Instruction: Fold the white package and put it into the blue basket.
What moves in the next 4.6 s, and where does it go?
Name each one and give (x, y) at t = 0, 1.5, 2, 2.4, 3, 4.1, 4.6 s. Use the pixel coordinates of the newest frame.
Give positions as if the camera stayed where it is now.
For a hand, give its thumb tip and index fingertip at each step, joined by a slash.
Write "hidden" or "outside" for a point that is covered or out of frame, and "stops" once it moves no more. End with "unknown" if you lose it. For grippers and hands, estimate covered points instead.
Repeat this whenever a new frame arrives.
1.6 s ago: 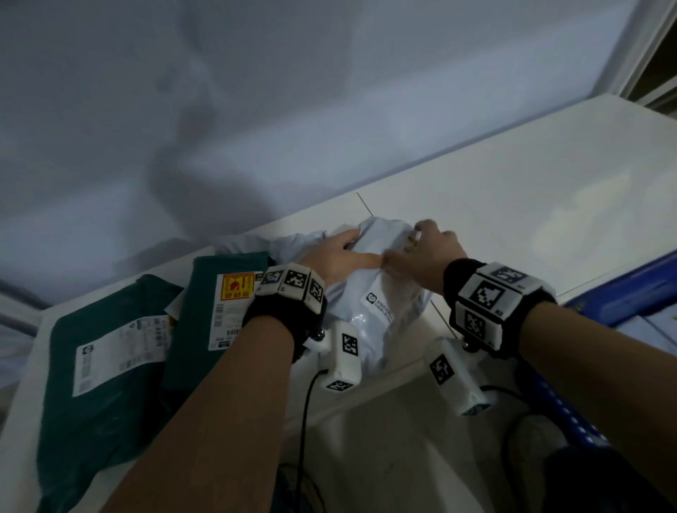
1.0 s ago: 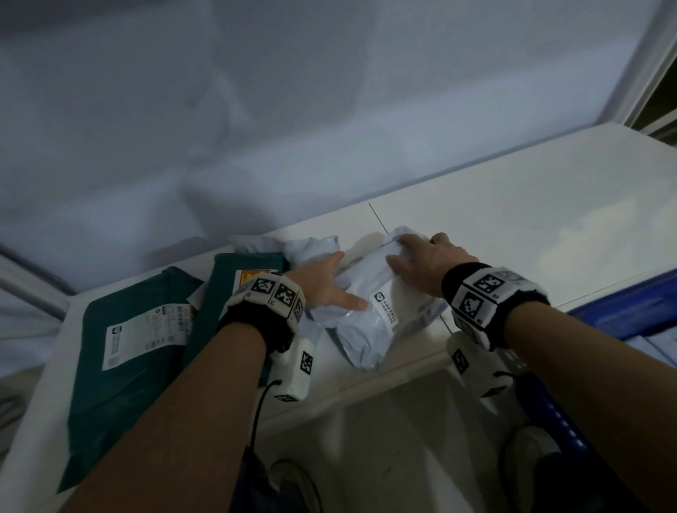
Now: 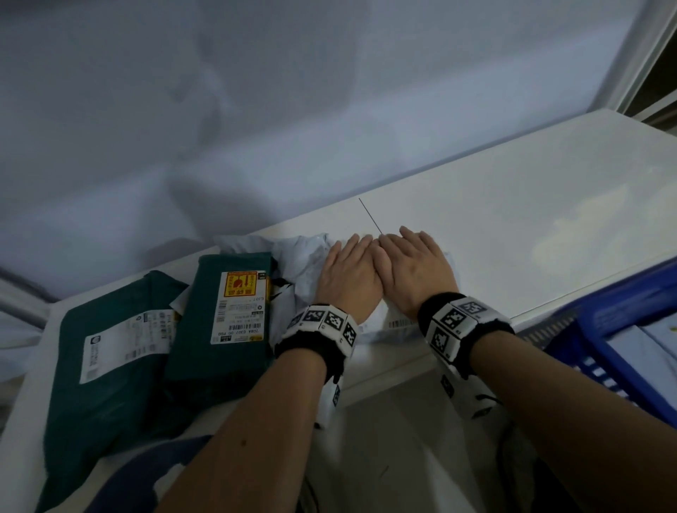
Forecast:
white plastic mailer package: (385, 296) (381, 288) (384, 290) (387, 292) (392, 290) (396, 305) (393, 303)
left hand: (376, 261)/(377, 234) (346, 252)/(361, 257) (341, 258)/(346, 274) (334, 266)/(347, 273) (324, 274)/(333, 282) (364, 262)/(356, 285) (395, 239)/(390, 228)
right hand: (380, 258)/(379, 261) (415, 240)/(404, 247) (426, 242)/(415, 256) (435, 251)/(434, 271) (448, 245)/(448, 252) (418, 258)/(424, 243) (405, 245)/(417, 231)

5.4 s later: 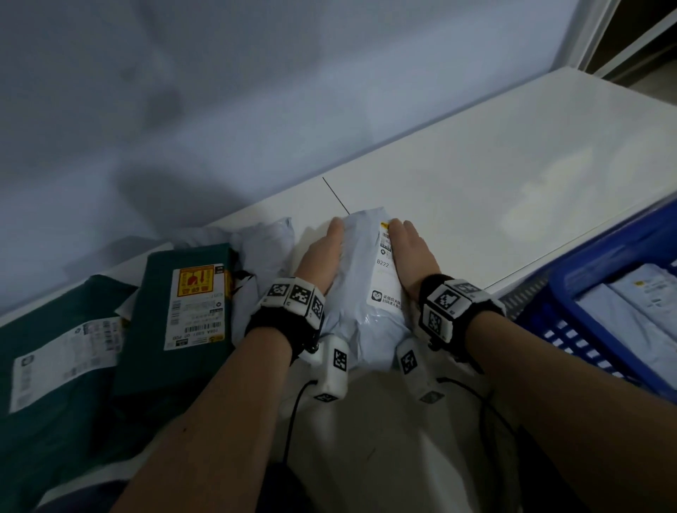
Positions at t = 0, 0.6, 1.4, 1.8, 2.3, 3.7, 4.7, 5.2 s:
white plastic mailer package: (366, 288) (360, 291) (354, 289) (359, 282) (359, 282) (366, 288) (357, 275) (343, 227)
left hand: (336, 216)/(345, 233) (343, 246)/(351, 257) (341, 236)/(350, 232) (330, 262)/(324, 241) (334, 265)/(347, 266) (359, 238)/(346, 225) (358, 252)/(299, 203) (346, 279)/(301, 202)
right hand: (386, 219)/(383, 238) (381, 237)/(399, 225) (372, 231)/(379, 229) (384, 262)/(396, 242) (391, 259)/(392, 248) (394, 220)/(387, 237) (377, 221)/(364, 206) (392, 229)/(383, 200)

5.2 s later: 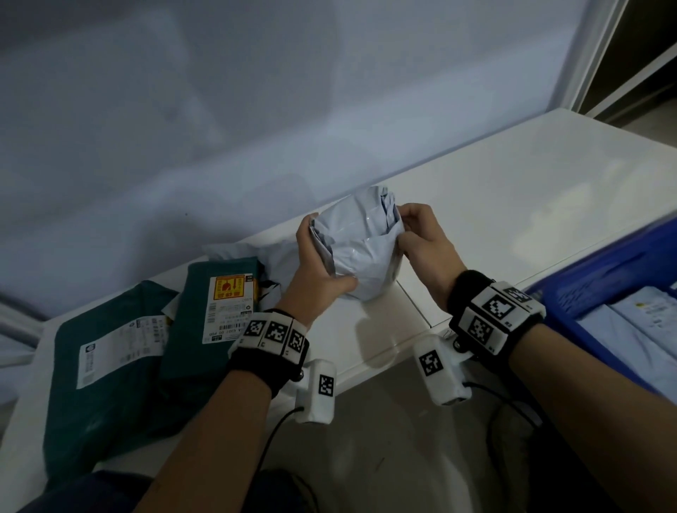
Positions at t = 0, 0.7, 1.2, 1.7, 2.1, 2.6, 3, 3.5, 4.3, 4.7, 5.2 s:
left hand: (359, 285)/(323, 220) (343, 214)/(330, 191) (317, 203)/(330, 188) (308, 214)/(316, 202) (309, 202)/(306, 195) (347, 199)/(345, 189) (338, 195)/(341, 183) (314, 207)/(306, 194) (314, 211)/(312, 224) (306, 217)/(314, 229) (306, 216)/(309, 237)
right hand: (399, 244)/(391, 220) (336, 196)/(353, 168) (372, 187)/(360, 175) (372, 191)/(354, 185) (381, 188)/(361, 196) (367, 186)/(370, 165) (342, 186)/(331, 173) (367, 190)/(356, 182) (387, 204)/(366, 218) (387, 210)/(371, 223) (389, 213)/(377, 219)

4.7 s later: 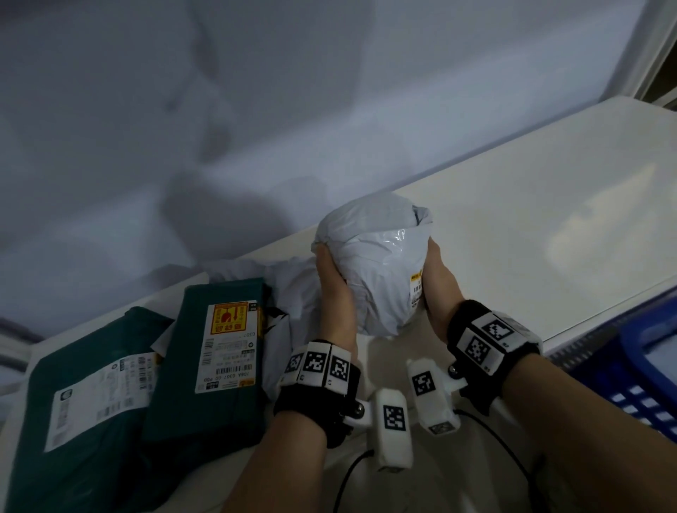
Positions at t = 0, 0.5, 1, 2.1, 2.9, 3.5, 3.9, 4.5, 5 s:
white plastic mailer package: (376, 262) (371, 263) (376, 271) (386, 335) (392, 346) (397, 345) (390, 342) (407, 328) (398, 298)
left hand: (319, 240)/(329, 248) (319, 241)/(322, 256) (310, 250)/(328, 248) unknown
right hand: (421, 230)/(398, 243) (422, 233)/(405, 237) (404, 237)/(396, 255) (402, 283)/(388, 263) (376, 298)/(382, 265) (406, 293)/(405, 256) (395, 292)/(403, 284) (417, 286)/(418, 256) (415, 278)/(420, 234)

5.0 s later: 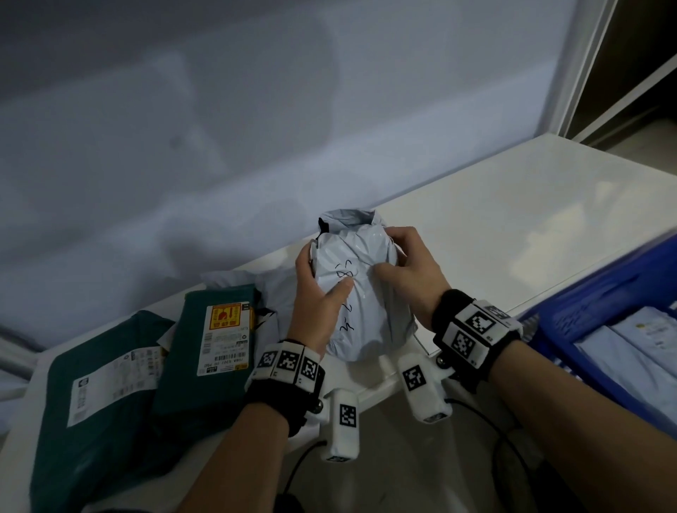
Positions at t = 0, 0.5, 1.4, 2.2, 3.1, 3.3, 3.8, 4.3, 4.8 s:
white plastic mailer package: (362, 288) (361, 299) (360, 312) (355, 330) (370, 379) (373, 385) (364, 337) (471, 277) outside
left hand: (351, 276)/(313, 242) (359, 301)/(328, 238) (346, 252)/(357, 246) (347, 273)/(315, 273) (329, 328)/(361, 340) (349, 339)/(352, 333) (332, 286)/(345, 286) (439, 228)/(422, 193) (651, 258)/(622, 224)
right hand: (372, 269)/(377, 238) (359, 241)/(363, 224) (365, 252)/(356, 247) (368, 261)/(373, 278) (370, 321)/(368, 328) (382, 327)/(366, 340) (377, 288)/(368, 277) (499, 226)/(482, 222) outside

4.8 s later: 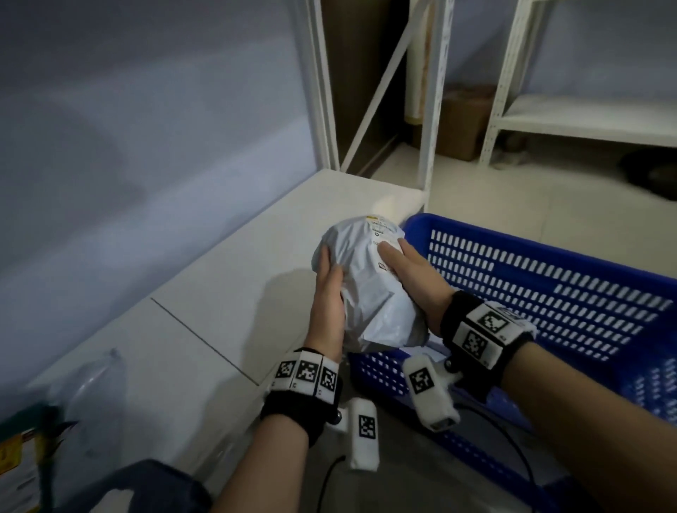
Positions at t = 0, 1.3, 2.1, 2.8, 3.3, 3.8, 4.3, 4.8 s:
white plastic mailer package: (372, 283) (470, 267) (440, 299) (426, 299) (424, 301) (431, 305) stops
left hand: (344, 258)/(334, 238) (460, 242)/(449, 233) (428, 282)/(434, 268) (405, 278)/(410, 274) (403, 281)/(406, 293) (420, 235)/(427, 254) (359, 139)/(371, 158) (250, 176)/(264, 180)
right hand: (381, 240)/(393, 235) (485, 243)/(474, 245) (454, 284)/(464, 286) (431, 288)/(450, 289) (439, 284)/(453, 293) (460, 227)/(469, 235) (411, 84)/(412, 113) (238, 112)/(277, 139)

